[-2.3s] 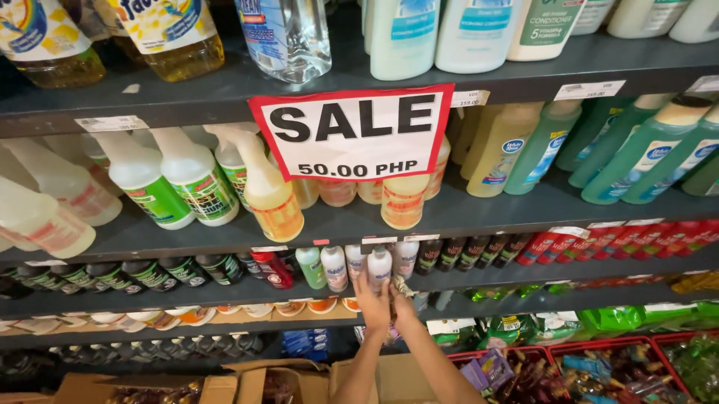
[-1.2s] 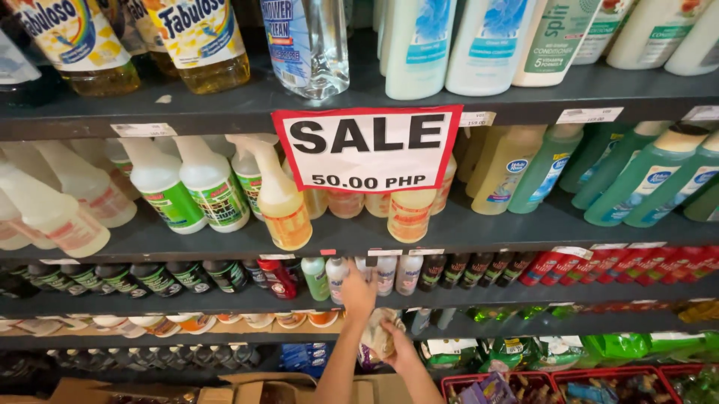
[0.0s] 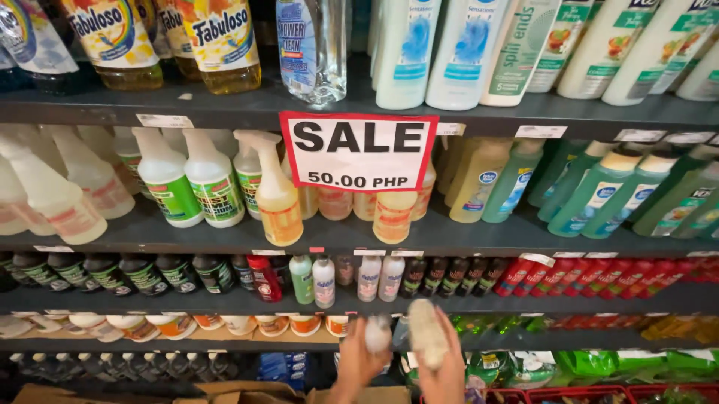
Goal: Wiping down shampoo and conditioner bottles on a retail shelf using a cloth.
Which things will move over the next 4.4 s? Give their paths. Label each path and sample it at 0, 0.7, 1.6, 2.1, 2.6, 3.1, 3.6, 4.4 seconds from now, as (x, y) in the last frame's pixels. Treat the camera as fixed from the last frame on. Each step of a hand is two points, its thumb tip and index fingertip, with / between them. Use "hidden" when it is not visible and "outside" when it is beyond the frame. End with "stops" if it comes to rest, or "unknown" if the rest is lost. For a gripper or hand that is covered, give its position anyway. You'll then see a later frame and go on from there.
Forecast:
beige cloth: (427, 333) (401, 361) (379, 337) (403, 334) (391, 372) (373, 397) outside (383, 347)
white and pink bottle with blue lettering: (377, 337) (368, 381) (370, 383) (378, 361) (374, 347) (367, 342) (349, 353) (360, 374)
left hand: (388, 346)/(369, 319) (352, 359)/(370, 363) (354, 357)/(372, 349) (360, 352)/(381, 348) (373, 362)/(379, 349) (359, 359)/(368, 345) (341, 361)/(351, 348) (347, 364)/(369, 362)
right hand: (416, 343)/(424, 311) (400, 359)/(397, 343) (375, 369)/(368, 328) (392, 350)/(411, 316) (387, 375)/(401, 340) (375, 379)/(397, 332) (362, 362)/(387, 311) (369, 377)/(383, 335)

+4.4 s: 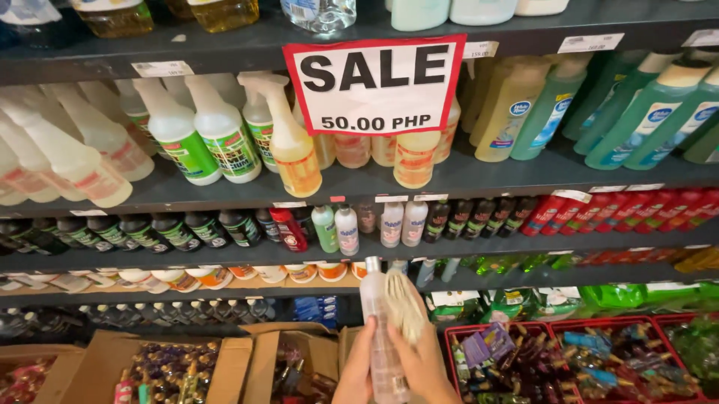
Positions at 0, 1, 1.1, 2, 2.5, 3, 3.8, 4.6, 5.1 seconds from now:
beige cloth: (404, 305) (427, 329) (430, 338) (442, 304) (380, 351) (418, 312) (416, 357) (402, 286) (400, 256)
white and pink bottle with blue lettering: (382, 331) (391, 331) (394, 326) (410, 341) (379, 296) (391, 326) (375, 318) (375, 272) (376, 240)
left hand: (369, 321)/(390, 320) (392, 339)/(386, 315) (403, 349)/(385, 310) (403, 362)/(399, 319) (366, 307)/(385, 305) (373, 305)/(395, 312) (358, 300)/(370, 297) (386, 276)/(370, 257) (385, 253)/(369, 234)
right hand: (391, 333)/(405, 294) (412, 343)/(419, 312) (418, 345)/(426, 315) (439, 304)/(421, 301) (382, 357)/(393, 310) (407, 336)/(416, 289) (411, 379)/(420, 351) (383, 291)/(387, 271) (390, 261)/(394, 248)

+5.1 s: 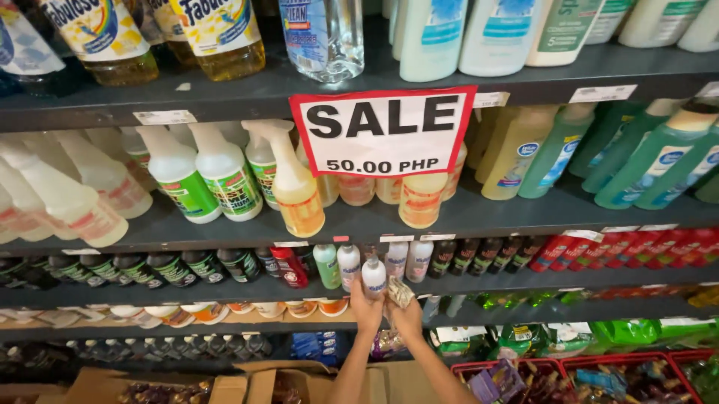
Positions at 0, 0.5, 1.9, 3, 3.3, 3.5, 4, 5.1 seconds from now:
beige cloth: (399, 294) (397, 303) (394, 335) (359, 352) (337, 399) (348, 401) outside (370, 386)
white and pink bottle with blue lettering: (374, 278) (375, 276) (359, 269) stops
white and pink bottle with blue lettering: (348, 266) (348, 266) (347, 273) outside (323, 382) (331, 389) (323, 372) (343, 399)
left hand: (384, 292)/(367, 272) (386, 288)/(364, 270) (363, 279)/(336, 275) (334, 377)/(346, 365) (318, 364)/(335, 362) (332, 368)/(353, 371) (322, 353)/(343, 349) (337, 366)/(358, 369)
right hand: (388, 299)/(392, 286) (391, 309)/(391, 295) (393, 332)/(391, 322) (341, 381)/(351, 343) outside/(338, 385) outside/(363, 361) outside/(357, 370) (358, 401)/(371, 357)

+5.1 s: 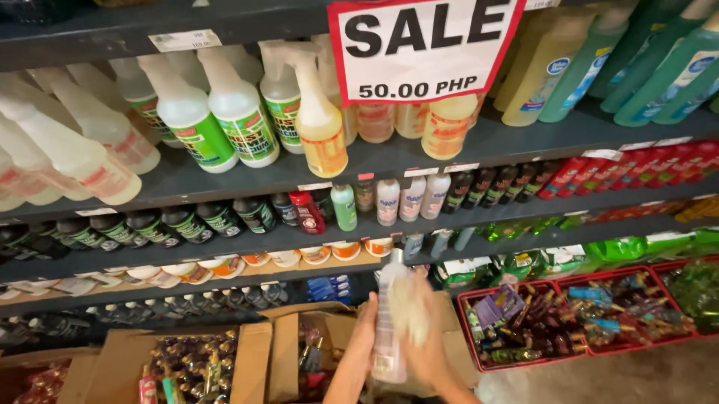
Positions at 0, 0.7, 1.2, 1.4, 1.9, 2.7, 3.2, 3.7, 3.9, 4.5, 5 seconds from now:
beige cloth: (411, 307) (405, 300) (406, 296) (398, 287) (392, 339) (397, 277) (388, 268) (387, 250) (384, 250) (379, 274) (386, 267)
white and pink bottle with blue lettering: (391, 319) (393, 316) (391, 321) (379, 314) (370, 305) (375, 306) (371, 233) (370, 220) (365, 218) stops
left hand: (371, 297)/(389, 298) (383, 296)/(400, 301) (376, 298)/(391, 299) (358, 295)/(378, 294) (358, 286)/(380, 290) (388, 309)/(373, 287) (381, 249)/(366, 222) (378, 232)/(362, 215) (372, 232)/(357, 221) (359, 224)/(325, 210) (353, 225)/(329, 219)
right hand: (401, 321)/(410, 281) (401, 321)/(419, 279) (399, 309)/(407, 273) (394, 315)/(392, 292) (386, 355)/(390, 322) (393, 266)/(387, 266) (389, 254)/(380, 258) (379, 236)/(378, 236) (376, 232)/(375, 233) (382, 256)/(375, 260) (386, 258)/(381, 255)

